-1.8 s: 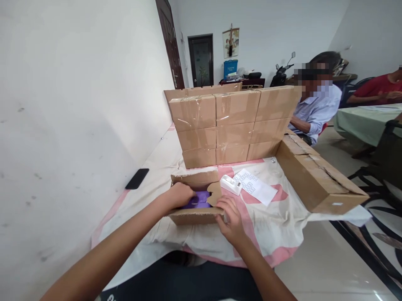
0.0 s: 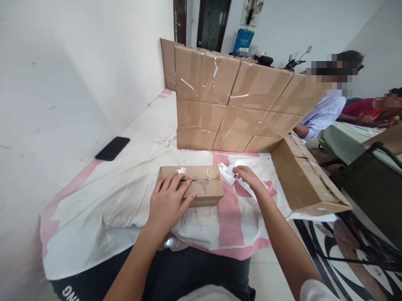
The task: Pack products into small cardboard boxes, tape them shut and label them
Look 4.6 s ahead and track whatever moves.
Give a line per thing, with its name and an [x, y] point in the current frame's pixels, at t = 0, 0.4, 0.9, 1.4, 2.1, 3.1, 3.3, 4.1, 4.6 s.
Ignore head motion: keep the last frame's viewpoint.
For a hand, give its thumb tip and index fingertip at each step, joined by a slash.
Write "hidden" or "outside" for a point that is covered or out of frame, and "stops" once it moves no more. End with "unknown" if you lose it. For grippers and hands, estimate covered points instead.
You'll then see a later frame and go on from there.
small cardboard box: [190, 185] [191, 185] [191, 185] [191, 185] [191, 185] [190, 186] [191, 185] [190, 185] [183, 165]
left hand: [193, 193]/[193, 180] [193, 193]/[192, 181] [192, 194]/[192, 181] [192, 194]/[192, 182] [192, 194]/[191, 182] [192, 195]/[192, 183] [192, 194]/[192, 182] [194, 197]/[191, 181] [219, 184]/[224, 181]
right hand: [234, 169]/[233, 173] [229, 168]/[232, 174] [227, 172]/[233, 173] [225, 169]/[233, 173] [224, 167]/[232, 176] [231, 172]/[235, 174] [229, 171]/[238, 173] [232, 170]/[241, 177] [235, 173]/[242, 181]

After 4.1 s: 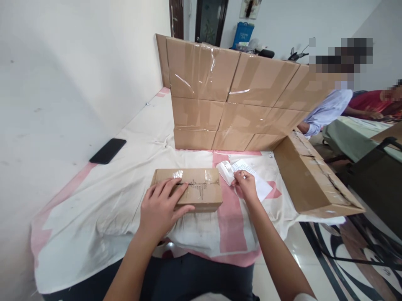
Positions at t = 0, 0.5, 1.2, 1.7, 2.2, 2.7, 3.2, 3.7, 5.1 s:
small cardboard box: [187, 189] [184, 167] stops
white tape dispenser: [226, 172] [226, 172] [232, 175] stops
left hand: [192, 203]/[188, 185] [218, 187]/[224, 185] [235, 183]/[235, 163] [234, 184]/[232, 161] [234, 184]/[232, 162] [236, 186]/[233, 163] [239, 187]/[233, 163] [238, 186]/[233, 163] [234, 184]/[232, 161]
right hand: [233, 171]/[243, 179] [236, 175]/[243, 183] [236, 178]/[245, 189] [238, 182]/[245, 193] [239, 183]/[245, 194] [240, 185]/[247, 195] [241, 188]/[248, 197] [243, 189]/[249, 198] [244, 192]/[252, 200]

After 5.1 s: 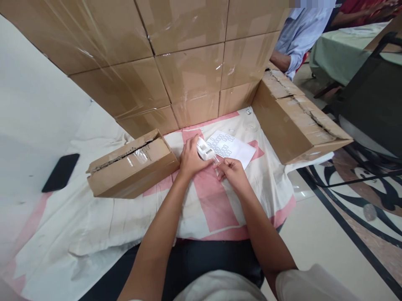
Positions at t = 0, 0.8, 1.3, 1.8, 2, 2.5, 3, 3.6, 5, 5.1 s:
small cardboard box: [132, 166] [132, 166] [132, 166] [132, 166] [132, 166] [132, 166] [132, 166] [132, 166] [150, 202] [150, 202]
white tape dispenser: [205, 150] [204, 149] [202, 150] [195, 142] [201, 146] [204, 149] [197, 143] stops
left hand: [210, 159]/[199, 134] [209, 157]/[201, 137] [210, 158]/[201, 138] [198, 146]/[188, 134] [205, 154]/[195, 136] [204, 159]/[201, 143] [210, 155]/[212, 157] [133, 203]/[142, 210] [97, 229]/[61, 192] [95, 229]/[60, 192]
right hand: [218, 165]/[229, 171] [219, 167]/[230, 172] [219, 169]/[226, 171] [219, 166]/[230, 171] [218, 165]/[229, 171] [213, 162]/[224, 173] [212, 161]/[222, 172] [173, 161]/[174, 149] [175, 209]/[159, 187] [175, 209]/[159, 187]

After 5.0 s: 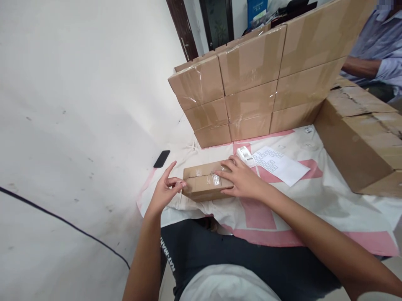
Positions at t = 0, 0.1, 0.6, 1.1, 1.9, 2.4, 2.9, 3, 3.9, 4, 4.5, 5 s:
small cardboard box: [208, 181] [208, 182] [208, 181] [207, 183] [213, 167] [206, 167] stops
white sheet of labels: [280, 166] [280, 166] [280, 166] [280, 166] [276, 164] [278, 161] [272, 175] [271, 172] [271, 167] [272, 166] [293, 171] [292, 176]
left hand: [186, 182]/[175, 162] [185, 182]/[174, 162] [192, 184]/[185, 161] [192, 168]/[190, 168] [204, 162]/[194, 149] [272, 163]/[270, 155] [268, 164]/[259, 150] [264, 163]/[260, 152] [266, 164]/[260, 152] [264, 163]/[262, 156] [254, 158]/[256, 161] [262, 161]/[260, 161]
right hand: [222, 191]/[215, 173] [222, 191]/[215, 173] [222, 190]/[215, 173] [222, 191]/[215, 175] [268, 165]/[280, 144] [277, 144]/[278, 147] unknown

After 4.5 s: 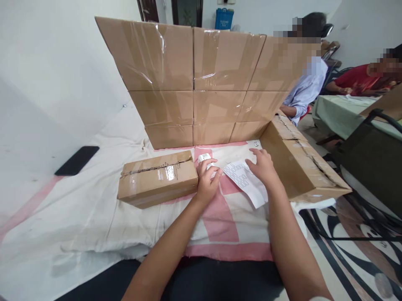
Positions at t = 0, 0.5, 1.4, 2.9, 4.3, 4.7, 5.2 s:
small cardboard box: [158, 179] [158, 179] [158, 179] [158, 179] [168, 183] stops
left hand: [220, 171]/[221, 174] [227, 175]/[226, 174] [230, 176]/[225, 177] [185, 186]/[182, 178] [154, 171]/[149, 158] stops
right hand: [245, 162]/[244, 154] [236, 162]/[234, 161] [235, 178]/[231, 179] [208, 168]/[207, 174] [200, 181]/[193, 181] [197, 184]/[192, 181] [197, 199]/[194, 189]

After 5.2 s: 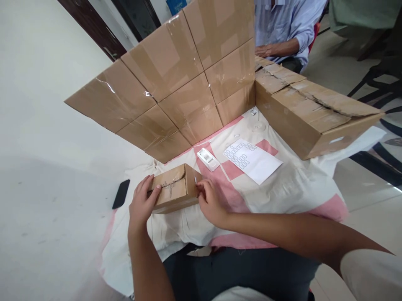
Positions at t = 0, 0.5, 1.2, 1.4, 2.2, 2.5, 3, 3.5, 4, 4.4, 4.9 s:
small cardboard box: [176, 188] [174, 187] [173, 191] [170, 193] outside [378, 164] [359, 143] [350, 139] [341, 135] [326, 129] [328, 130]
left hand: [158, 184]/[154, 175] [158, 182]/[155, 175] [158, 182]/[156, 176] [157, 183]/[157, 176] [188, 182]/[189, 186] [187, 181]/[188, 186] [187, 181]/[189, 187] [189, 181]/[190, 187] [190, 181]/[191, 187] [190, 181]/[191, 187] [202, 176]/[206, 177]
right hand: [202, 193]/[196, 186] [200, 190]/[192, 180] [194, 192]/[188, 171] [186, 212]/[184, 165] unknown

